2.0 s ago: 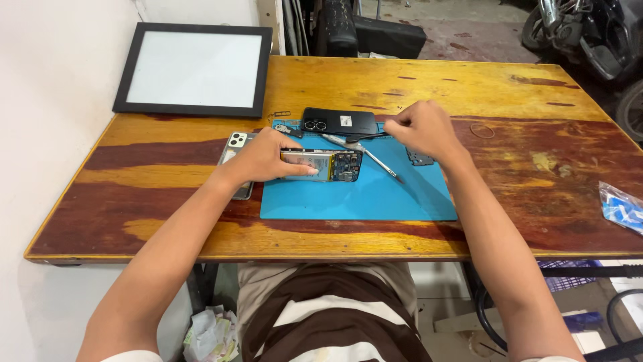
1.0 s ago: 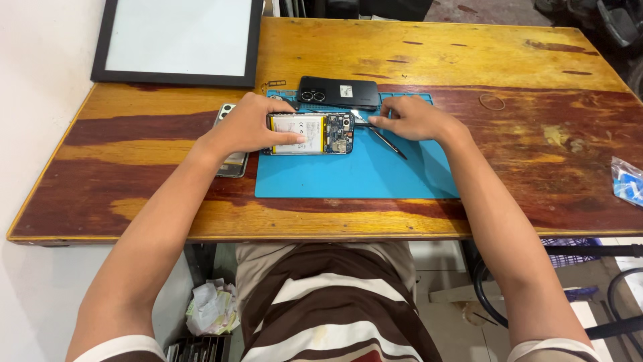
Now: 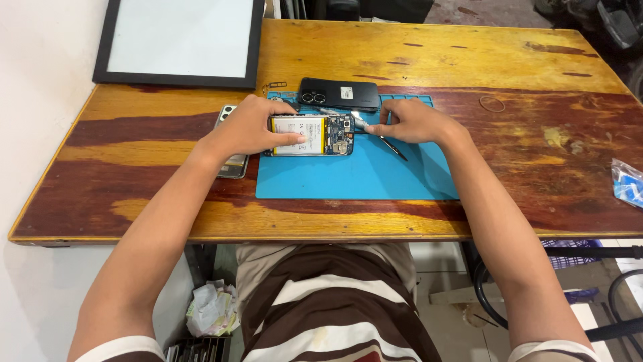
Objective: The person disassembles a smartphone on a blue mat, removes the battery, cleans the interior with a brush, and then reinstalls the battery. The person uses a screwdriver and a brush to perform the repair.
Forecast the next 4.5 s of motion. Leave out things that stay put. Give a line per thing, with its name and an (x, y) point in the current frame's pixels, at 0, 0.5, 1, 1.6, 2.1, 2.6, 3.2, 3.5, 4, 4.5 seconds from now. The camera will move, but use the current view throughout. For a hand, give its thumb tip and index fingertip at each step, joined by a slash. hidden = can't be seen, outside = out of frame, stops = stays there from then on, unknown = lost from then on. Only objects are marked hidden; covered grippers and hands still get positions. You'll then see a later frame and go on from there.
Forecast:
black cleaning brush: (368, 131) (368, 132) (368, 131) (368, 132) (367, 130) (367, 130) (364, 98) (345, 115) (354, 116) (370, 114)
left hand: (300, 141)/(297, 115) (301, 142)/(298, 116) (302, 143)/(301, 122) (302, 143)/(303, 121) (301, 140)/(301, 116) (300, 140)/(300, 117) (303, 141)/(302, 119) (304, 144)/(300, 125) (307, 145)/(305, 122) (308, 160)/(298, 130)
right hand: (368, 135)/(388, 127) (368, 135)/(387, 127) (367, 135)/(387, 127) (368, 135)/(388, 127) (367, 133)/(388, 124) (367, 133)/(388, 124) (371, 93)/(387, 109) (351, 113)/(375, 124) (361, 113)/(381, 120) (377, 109)/(396, 119)

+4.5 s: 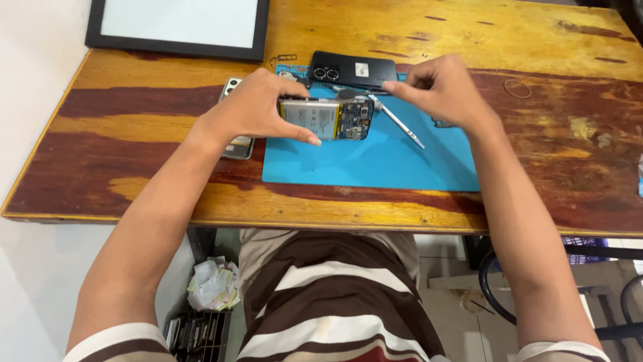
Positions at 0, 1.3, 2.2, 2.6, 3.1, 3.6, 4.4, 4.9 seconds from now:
opened smartphone with exposed battery: (321, 119) (292, 97) (305, 108) (306, 107) (310, 116) (324, 136) (299, 91) (301, 103)
black cleaning brush: (383, 93) (348, 131) (322, 154) (360, 113) (400, 98) (397, 91) (385, 58) (355, 67)
left hand: (314, 143)/(303, 109) (273, 49)/(299, 77) (307, 71)/(299, 104) (305, 75)/(301, 105) (306, 80)/(293, 110) (331, 111)/(308, 122) (307, 82)/(312, 71) (292, 54)/(310, 77)
right hand: (391, 87)/(411, 98) (354, 134)/(378, 132) (326, 164)/(344, 149) (365, 124)/(382, 105) (408, 78)/(432, 107) (411, 69)/(430, 99) (393, 69)/(402, 85) (367, 80)/(367, 102)

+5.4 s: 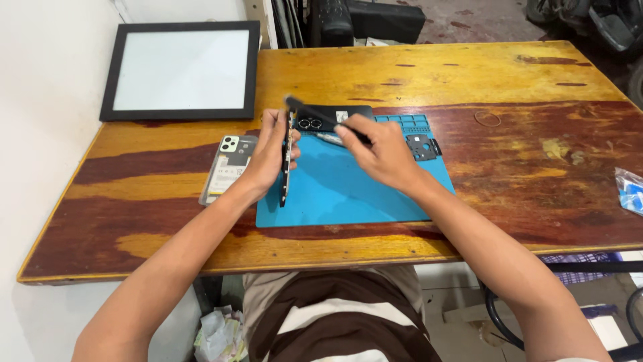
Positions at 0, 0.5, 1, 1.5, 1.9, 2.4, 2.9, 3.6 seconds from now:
opened smartphone with exposed battery: (287, 157) (274, 146) (269, 147) (272, 145) (274, 147) (272, 147) (284, 148) (275, 157)
black cleaning brush: (328, 120) (309, 187) (304, 186) (335, 171) (355, 145) (307, 184) (305, 189) (376, 139)
left hand: (281, 113)/(286, 127) (260, 105)/(285, 138) (264, 106)/(278, 131) (270, 128)/(292, 131) (271, 112)/(300, 122) (258, 102)/(299, 118) (265, 105)/(310, 120) (273, 112)/(302, 138)
right hand: (338, 130)/(342, 131) (319, 193)/(325, 189) (318, 193)/(320, 185) (341, 175)/(352, 169) (361, 142)/(379, 151) (314, 183)/(333, 186) (314, 188)/(335, 192) (386, 148)/(402, 143)

